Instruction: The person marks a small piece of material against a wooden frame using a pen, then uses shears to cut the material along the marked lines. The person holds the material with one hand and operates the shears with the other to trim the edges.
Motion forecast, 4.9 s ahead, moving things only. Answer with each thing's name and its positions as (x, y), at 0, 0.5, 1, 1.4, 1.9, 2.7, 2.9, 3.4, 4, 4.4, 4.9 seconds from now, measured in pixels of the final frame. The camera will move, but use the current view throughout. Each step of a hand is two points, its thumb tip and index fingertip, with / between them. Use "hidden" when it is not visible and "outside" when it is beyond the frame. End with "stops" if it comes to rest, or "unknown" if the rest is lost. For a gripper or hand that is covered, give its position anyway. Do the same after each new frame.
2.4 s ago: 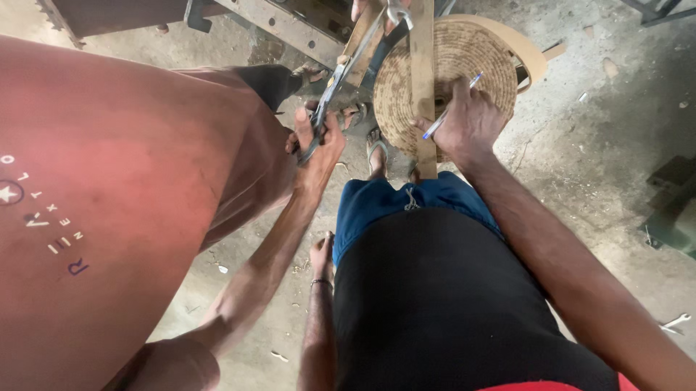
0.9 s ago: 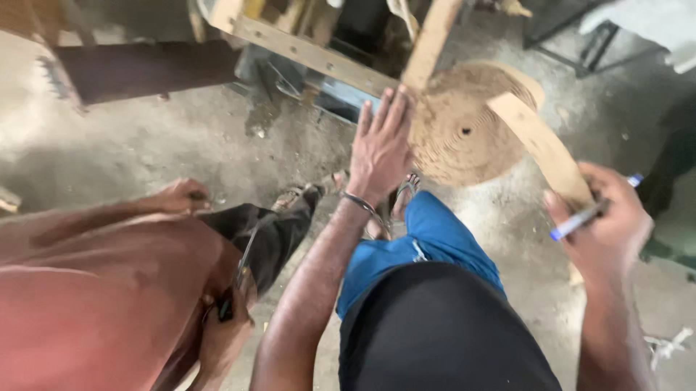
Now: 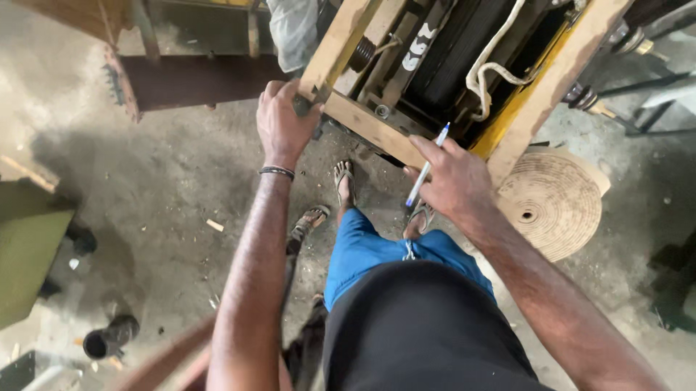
blue-capped ballpoint pen: (427, 165) (429, 163) (428, 162) (427, 165) (423, 166) (419, 167) (420, 168) (564, 203) (539, 197) (557, 205) (566, 212)
short tan cork strip: (394, 140) (391, 139) (394, 141) (396, 142) (399, 144) (403, 147) (407, 148) (429, 154) (422, 151) stops
long tan cork strip: (560, 76) (560, 76) (560, 76) (560, 76) (560, 76) (560, 76) (560, 76) (560, 76) (570, 125) (584, 129) (587, 138)
left hand: (316, 108)/(296, 83) (321, 115)/(307, 95) (323, 118)/(309, 95) (323, 120)/(309, 96) (322, 118)/(307, 94) (322, 119)/(306, 95) (325, 121)/(305, 95) (440, 196)/(457, 156) (463, 193)/(487, 167) stops
right hand: (405, 173)/(414, 137) (406, 173)/(413, 137) (402, 171)/(411, 139) (402, 171)/(412, 140) (399, 165)/(412, 140) (399, 162)/(412, 137) (394, 160)/(413, 134) (541, 181)/(574, 176) (513, 184)/(540, 186) (537, 186)/(548, 191) (550, 188)/(558, 194)

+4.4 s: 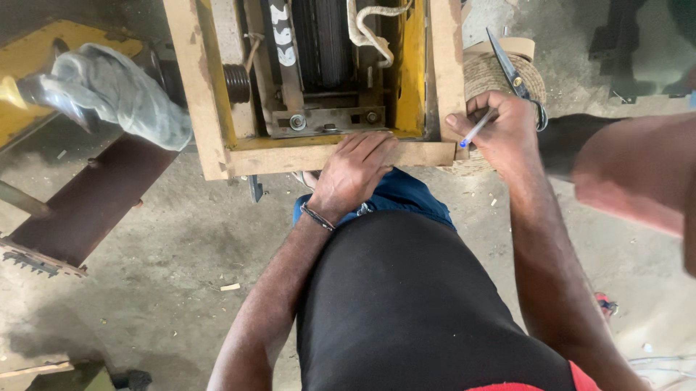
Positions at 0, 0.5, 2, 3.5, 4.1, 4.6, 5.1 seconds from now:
blue-capped ballpoint pen: (478, 126) (490, 127) (466, 161) (396, 162) (488, 158) (468, 168) (467, 168)
long tan cork strip: (448, 63) (458, 68) (436, 76) stops
left hand: (388, 168)/(393, 137) (387, 171)/(392, 139) (386, 170)/(385, 139) (232, 178)/(200, 172) (237, 191)/(189, 175) (415, 182)/(416, 134) (416, 164)/(417, 132)
right hand: (450, 120)/(463, 116) (462, 114)/(474, 113) (443, 152)/(451, 148) (375, 181)/(369, 143) (448, 162)/(470, 126) (437, 164)/(452, 140) (437, 161)/(448, 146)

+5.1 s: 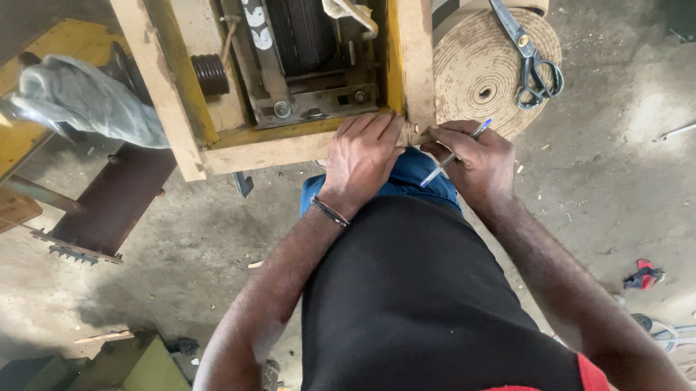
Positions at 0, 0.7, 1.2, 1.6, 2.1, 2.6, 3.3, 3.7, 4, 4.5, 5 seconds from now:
blue-capped ballpoint pen: (456, 153) (457, 143) (463, 145) (465, 149) (456, 162) (459, 165) (491, 165) (283, 187) (272, 180) (273, 173) (261, 175)
short tan cork strip: (313, 147) (310, 143) (348, 152) (348, 152) (348, 152) (348, 152) (348, 152) (359, 142) (370, 137) (381, 128) (384, 126)
long tan cork strip: (418, 56) (418, 56) outside outside outside outside outside stops
left hand: (402, 151)/(399, 116) (410, 153)/(401, 101) outside outside outside outside (203, 161)/(173, 148) (227, 200)/(199, 183) (221, 194)/(203, 180) (222, 191)/(206, 180) (225, 190)/(207, 175)
right hand: (423, 147)/(433, 131) (425, 148)/(437, 115) (432, 146)/(443, 120) (438, 147)/(451, 121) (433, 156)/(446, 136) (436, 163)/(450, 144) (448, 166)/(467, 139) (267, 205)/(253, 162) (258, 189)/(244, 159) (261, 184)/(247, 154) (250, 185)/(233, 154)

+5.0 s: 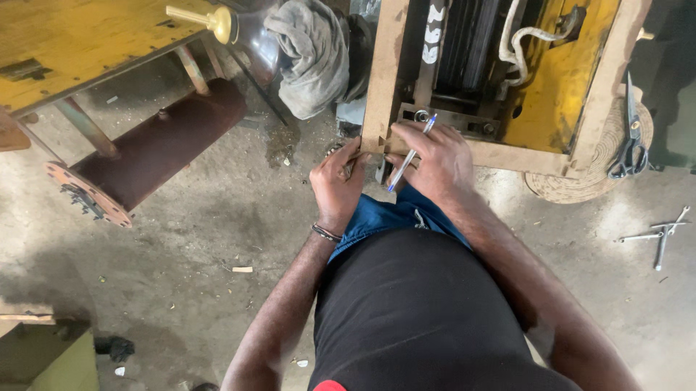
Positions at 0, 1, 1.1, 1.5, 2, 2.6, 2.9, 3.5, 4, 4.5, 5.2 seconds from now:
blue-capped ballpoint pen: (412, 153) (411, 153) (407, 155) (409, 152) (418, 151) (405, 154) (411, 154) (417, 154) (398, 185) (418, 183) (407, 164)
left hand: (367, 156)/(357, 136) (371, 144)/(367, 150) (372, 144)/(367, 148) (371, 144)/(366, 145) (370, 143)/(363, 145) (371, 142)/(364, 147) (370, 142)/(363, 144) (370, 144)/(363, 150) (371, 141)/(362, 151) (372, 142)/(363, 146) (372, 143)/(366, 146)
right hand: (391, 159)/(398, 126) (384, 147)/(384, 140) (381, 148)/(383, 139) (382, 152)/(382, 146) (392, 151)/(391, 143) (382, 149)/(381, 139) (391, 149)/(389, 139) (394, 146)/(394, 134) (386, 171)/(386, 164) (397, 170)/(400, 159) (386, 158)/(385, 147)

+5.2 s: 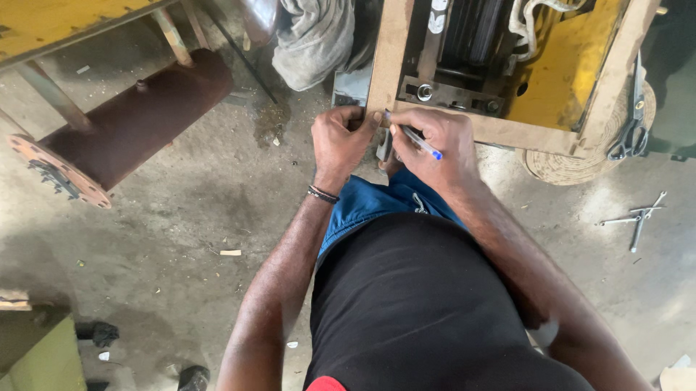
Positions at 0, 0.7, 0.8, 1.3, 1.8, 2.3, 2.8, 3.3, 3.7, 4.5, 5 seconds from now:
blue-capped ballpoint pen: (414, 136) (549, 157) (586, 181) (657, 218) (647, 181) (612, 179) (597, 183) (595, 184) (591, 187) (630, 193) (610, 167)
short tan cork strip: (484, 129) (487, 133) (487, 133) (487, 133) (461, 134) (457, 138) (458, 139) (460, 138) (458, 140) (454, 139) (453, 135)
left hand: (377, 115)/(369, 119) (374, 115)/(361, 113) (377, 114)/(358, 107) (545, 178)/(552, 161) (546, 174)/(577, 135) (545, 171)/(565, 138) (542, 171)/(561, 139) (554, 174)/(575, 121) (551, 172)/(573, 121) (557, 169)/(571, 141) (559, 163)/(573, 137)
right hand: (392, 129)/(392, 118) (521, 137)/(524, 136) (565, 161)/(568, 159) (627, 202)/(629, 200) (625, 166)/(633, 155) (583, 173)/(608, 158) (572, 174)/(590, 162) (570, 177)/(590, 163) (571, 177)/(589, 164) (626, 171)/(610, 168) (588, 156)/(594, 150)

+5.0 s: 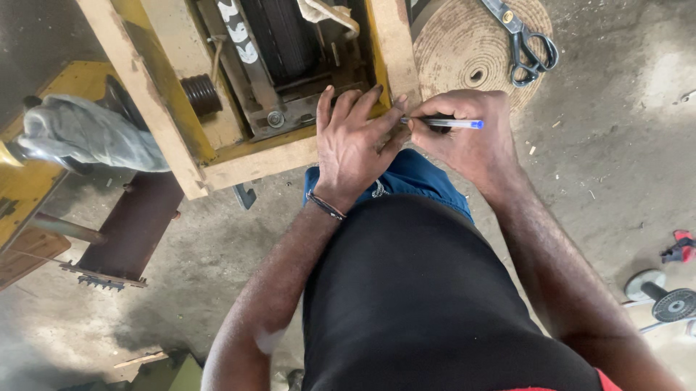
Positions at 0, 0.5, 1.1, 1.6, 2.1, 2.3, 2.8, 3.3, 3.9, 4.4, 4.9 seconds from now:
blue-capped ballpoint pen: (443, 123) (443, 114) (433, 109) (429, 121) (450, 113) (442, 117) (446, 120) (433, 146) (413, 149) stops
right hand: (412, 123)/(415, 114) (410, 113)/(416, 106) (409, 109)/(411, 101) (405, 124)/(409, 112) (423, 116)/(423, 105) (415, 123)/(414, 111) (418, 127)/(417, 113) (408, 134)/(412, 128) (395, 145)/(403, 141) (392, 151)/(402, 146) (395, 143)/(402, 138)

